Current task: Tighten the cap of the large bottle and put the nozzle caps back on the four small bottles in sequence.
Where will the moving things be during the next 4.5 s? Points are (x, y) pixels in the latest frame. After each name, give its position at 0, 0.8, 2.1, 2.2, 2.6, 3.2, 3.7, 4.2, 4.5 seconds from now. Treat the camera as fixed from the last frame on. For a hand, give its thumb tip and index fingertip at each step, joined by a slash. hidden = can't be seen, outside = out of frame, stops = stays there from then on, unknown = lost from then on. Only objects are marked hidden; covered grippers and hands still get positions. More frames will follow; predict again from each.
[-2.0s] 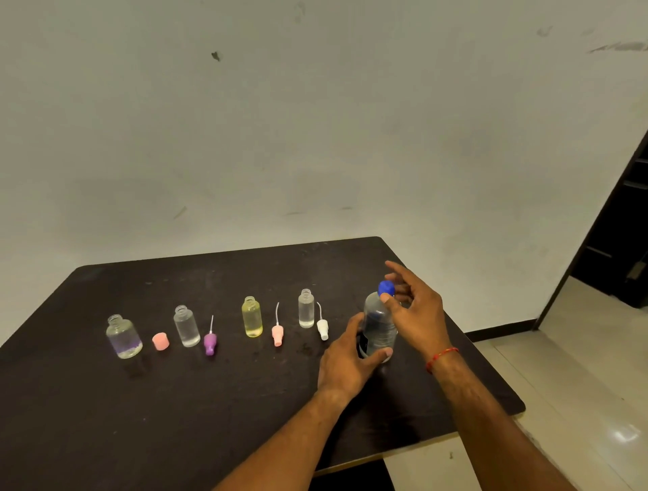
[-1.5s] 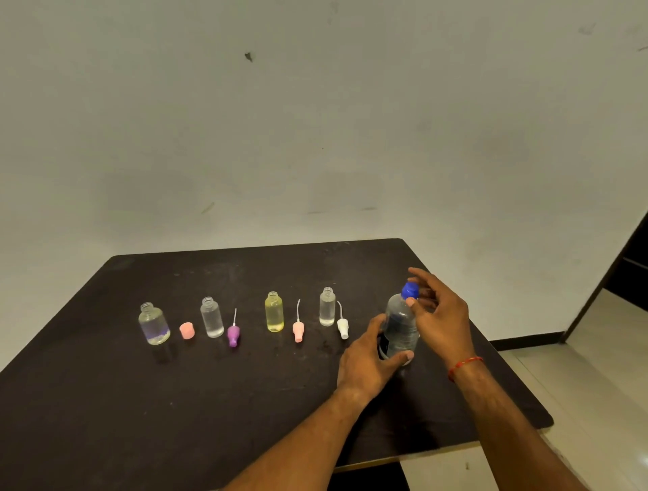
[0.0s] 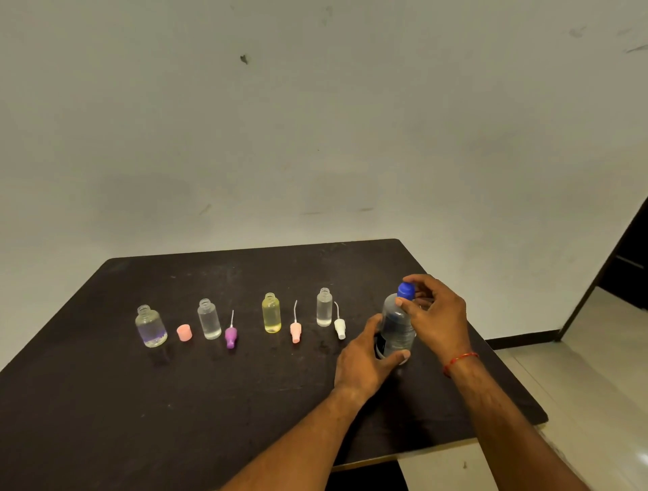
right hand: (397, 301)/(404, 280) (405, 300)/(401, 279) (393, 295)/(404, 278) (399, 298)/(401, 275) (391, 294)/(405, 281) (398, 300)/(409, 272) (396, 295)/(410, 273) (398, 296)/(410, 284) (401, 296)/(423, 273)

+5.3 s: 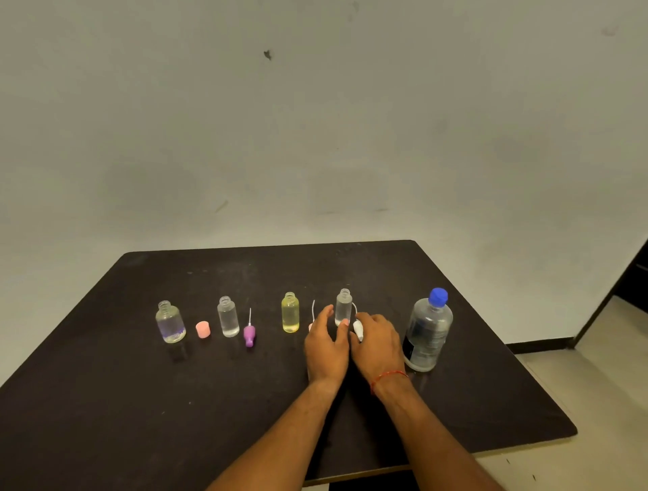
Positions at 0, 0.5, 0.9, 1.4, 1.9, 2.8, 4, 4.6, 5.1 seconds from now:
small clear bottle: (343, 308) (343, 307) (346, 309) (352, 310) (355, 316) (351, 320) stops
white spray nozzle cap: (358, 329) (361, 318) (384, 275) (380, 274) (360, 289) (355, 296) stops
left hand: (344, 319)/(333, 305) (350, 316)/(350, 305) (352, 314)/(348, 309) (358, 316)/(353, 305) (361, 320)/(355, 307) stops
right hand: (349, 329)/(352, 322) (359, 318)/(362, 312) (383, 277)/(382, 265) (382, 282)/(373, 268) (363, 297)/(354, 285) (360, 304)/(354, 273) (351, 303)/(355, 276) stops

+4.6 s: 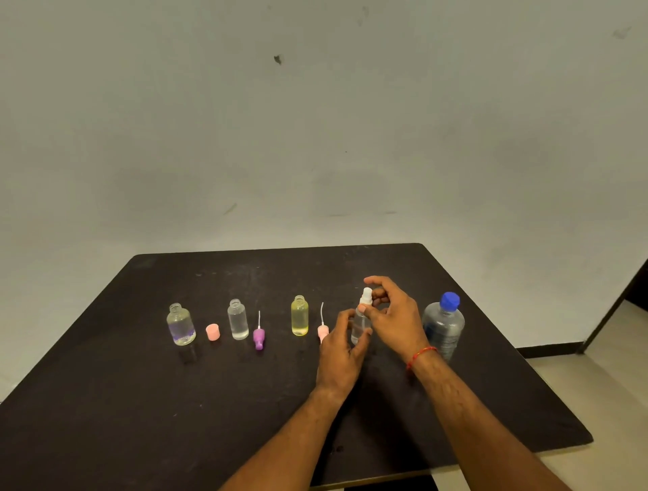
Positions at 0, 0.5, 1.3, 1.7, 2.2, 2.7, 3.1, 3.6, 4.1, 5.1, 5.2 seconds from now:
left hand: (371, 326)/(362, 314) (373, 325)/(364, 313) (370, 326)/(362, 314) (377, 327)/(365, 311) (377, 327)/(366, 310) (375, 326)/(366, 310) (375, 329)/(368, 312) (374, 326)/(367, 312) (377, 326)/(369, 312) (366, 334)/(357, 305) (363, 333)/(350, 306)

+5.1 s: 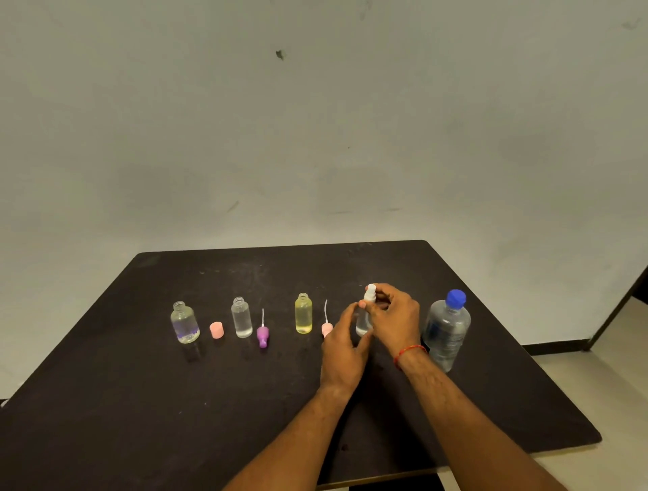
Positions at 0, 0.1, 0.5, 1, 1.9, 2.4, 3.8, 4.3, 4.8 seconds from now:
small clear bottle: (363, 318) (363, 314) (358, 305) (353, 299) stops
pink spray nozzle cap: (326, 329) (326, 329) (326, 329) (326, 329) (327, 329) (360, 305) (322, 292) stops
left hand: (371, 332)/(361, 303) (368, 331)/(355, 303) (357, 326)/(352, 309) (353, 324)/(352, 312) (313, 318)/(286, 302) (313, 317)/(306, 303) (327, 318)/(322, 303) stops
right hand: (362, 302)/(368, 286) (361, 298)/(367, 284) (359, 292)/(365, 279) (362, 299)/(376, 279) (322, 326)/(331, 329) (353, 307)/(354, 297) (323, 301)/(316, 286) (322, 299)/(319, 290) (323, 301)/(321, 271)

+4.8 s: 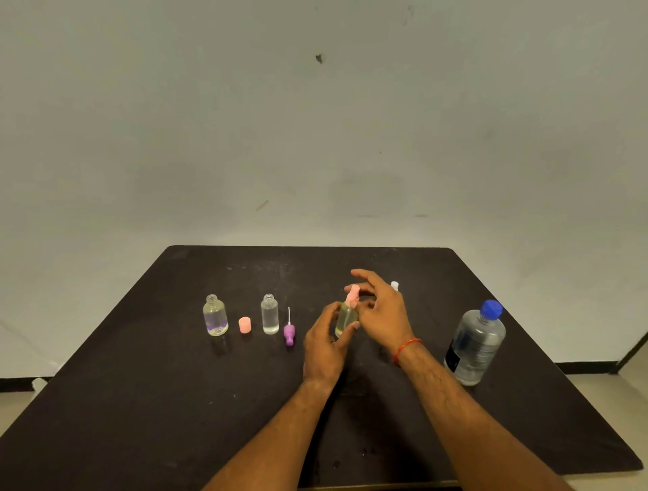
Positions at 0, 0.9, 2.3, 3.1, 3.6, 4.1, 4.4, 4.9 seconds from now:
right hand: (353, 304)/(352, 274) (351, 305)/(356, 271) (349, 303)/(356, 276) (351, 304)/(360, 273) (351, 305)/(358, 281) (350, 305)/(359, 277) (348, 302)/(359, 281) (359, 331)/(361, 315)

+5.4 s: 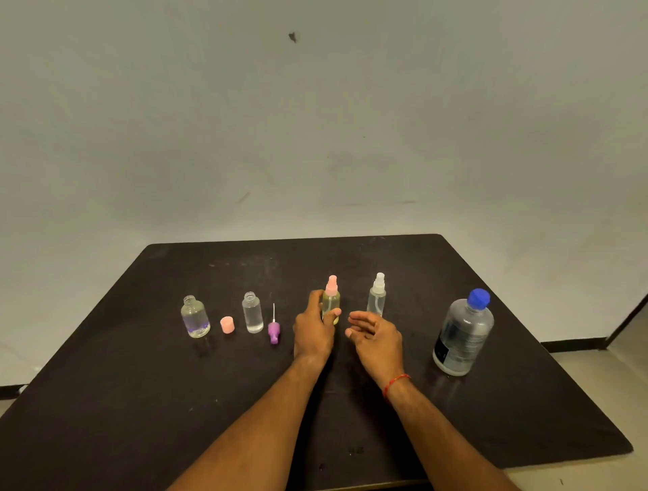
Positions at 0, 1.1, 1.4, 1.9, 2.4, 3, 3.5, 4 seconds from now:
small yellow bottle: (330, 306) (315, 309) stops
small clear bottle: (252, 313) (252, 313) (252, 313) (251, 313) (258, 312) (265, 317) stops
purple spray nozzle cap: (273, 331) (273, 331) (272, 331) (299, 309) (298, 280) (274, 292) stops
left hand: (337, 309)/(328, 297) (244, 326)/(229, 316) (259, 317)/(236, 303) (262, 314)/(254, 305) (270, 316)/(262, 301) (277, 319)/(268, 303) stops
right hand: (347, 333)/(350, 314) (266, 339)/(274, 332) (264, 341)/(273, 339) (287, 312)/(290, 301) (294, 287)/(287, 272) (274, 300)/(266, 285) (264, 303)/(270, 293) (262, 302)/(273, 277)

